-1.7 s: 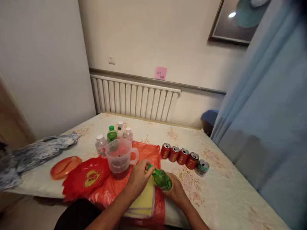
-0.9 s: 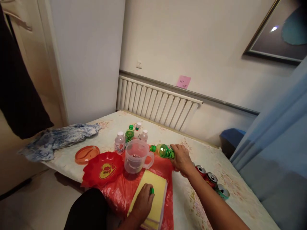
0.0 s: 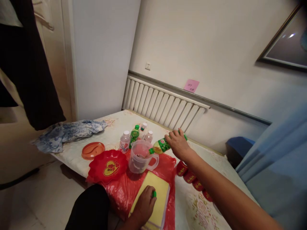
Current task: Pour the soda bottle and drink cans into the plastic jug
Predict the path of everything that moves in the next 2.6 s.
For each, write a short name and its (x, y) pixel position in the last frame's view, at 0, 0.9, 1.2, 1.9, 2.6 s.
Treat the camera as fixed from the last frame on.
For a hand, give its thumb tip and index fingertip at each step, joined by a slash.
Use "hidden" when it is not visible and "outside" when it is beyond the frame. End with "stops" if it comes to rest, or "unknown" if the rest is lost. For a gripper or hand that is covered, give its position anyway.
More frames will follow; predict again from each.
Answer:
green soda bottle: (164, 144) (165, 149) (170, 174) (171, 191) (171, 194)
green bottle cap: (154, 194) (153, 191) (151, 176) (155, 181) (157, 180)
left hand: (153, 199)/(156, 195) (152, 196)/(154, 192) (153, 180)/(153, 174) (159, 184)/(162, 180) (162, 185)/(166, 176)
right hand: (171, 141)/(166, 138) (174, 151)/(169, 144) (174, 182)/(173, 171) (175, 199)/(174, 185) (173, 204)/(172, 190)

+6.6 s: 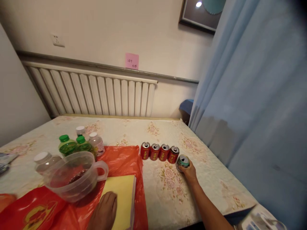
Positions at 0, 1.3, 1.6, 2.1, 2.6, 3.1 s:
teal drink can: (183, 164) (70, 163) (65, 166) (58, 170) stops
left hand: (116, 199)/(117, 201) (113, 206)/(116, 206) stops
right hand: (180, 165)/(184, 158) (92, 157)/(78, 150) (86, 157)/(73, 154) (78, 161)/(66, 159) (75, 162)/(63, 161) (73, 163)/(60, 163)

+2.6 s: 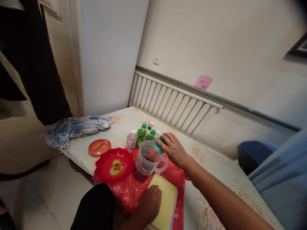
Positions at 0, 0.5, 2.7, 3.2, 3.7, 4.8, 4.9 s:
red can with black rim: (229, 196) (229, 196) (229, 196) (229, 196) (229, 199) (173, 149) (169, 148)
right hand: (162, 146)/(156, 141) (161, 146)/(155, 141) (173, 168)/(174, 160) (228, 203)/(235, 202) (223, 200)/(228, 197) (176, 156)/(175, 143) (173, 153)/(171, 140)

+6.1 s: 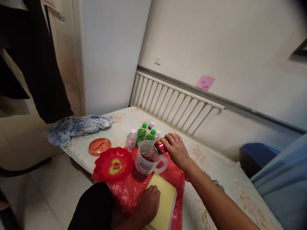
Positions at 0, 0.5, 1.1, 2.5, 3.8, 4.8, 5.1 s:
right hand: (166, 145)/(161, 139) (166, 145)/(160, 139) (165, 145)/(160, 139) (165, 145)/(160, 139) (159, 157)/(162, 150) (212, 190)/(219, 185) (210, 188)/(214, 184)

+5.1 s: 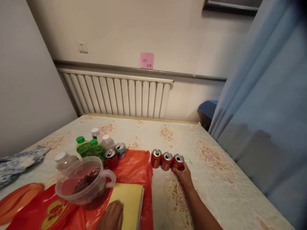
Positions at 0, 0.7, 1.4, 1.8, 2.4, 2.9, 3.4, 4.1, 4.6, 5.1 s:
red drink can: (178, 163) (158, 179) (89, 172) (82, 175) (81, 173) (81, 173) (82, 172) (83, 172) (111, 155) (126, 155)
right hand: (174, 167)/(178, 160) (157, 185)/(162, 169) (113, 168)/(100, 155) (104, 162)/(93, 156) (101, 161)/(88, 157) (101, 160)/(88, 158) (100, 161)/(88, 158) (100, 161)/(87, 158) (115, 162)/(115, 147) (127, 158)/(128, 152)

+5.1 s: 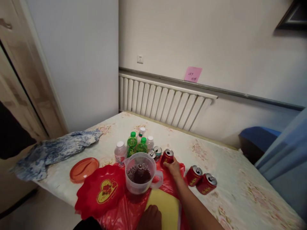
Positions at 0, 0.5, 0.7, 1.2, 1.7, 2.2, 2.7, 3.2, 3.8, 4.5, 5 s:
red drink can: (207, 184) (207, 184) (207, 184) (207, 184) (214, 184) (208, 197) (175, 172) (157, 166) (153, 166) stops
right hand: (166, 162)/(167, 156) (166, 163)/(169, 155) (173, 175)/(175, 166) (212, 204)/(213, 197) (204, 187)/(210, 179) (198, 198)/(202, 189) (179, 177)/(178, 162) (170, 164)/(162, 151) (165, 158)/(156, 151) (161, 157)/(152, 151) (160, 158)/(153, 151)

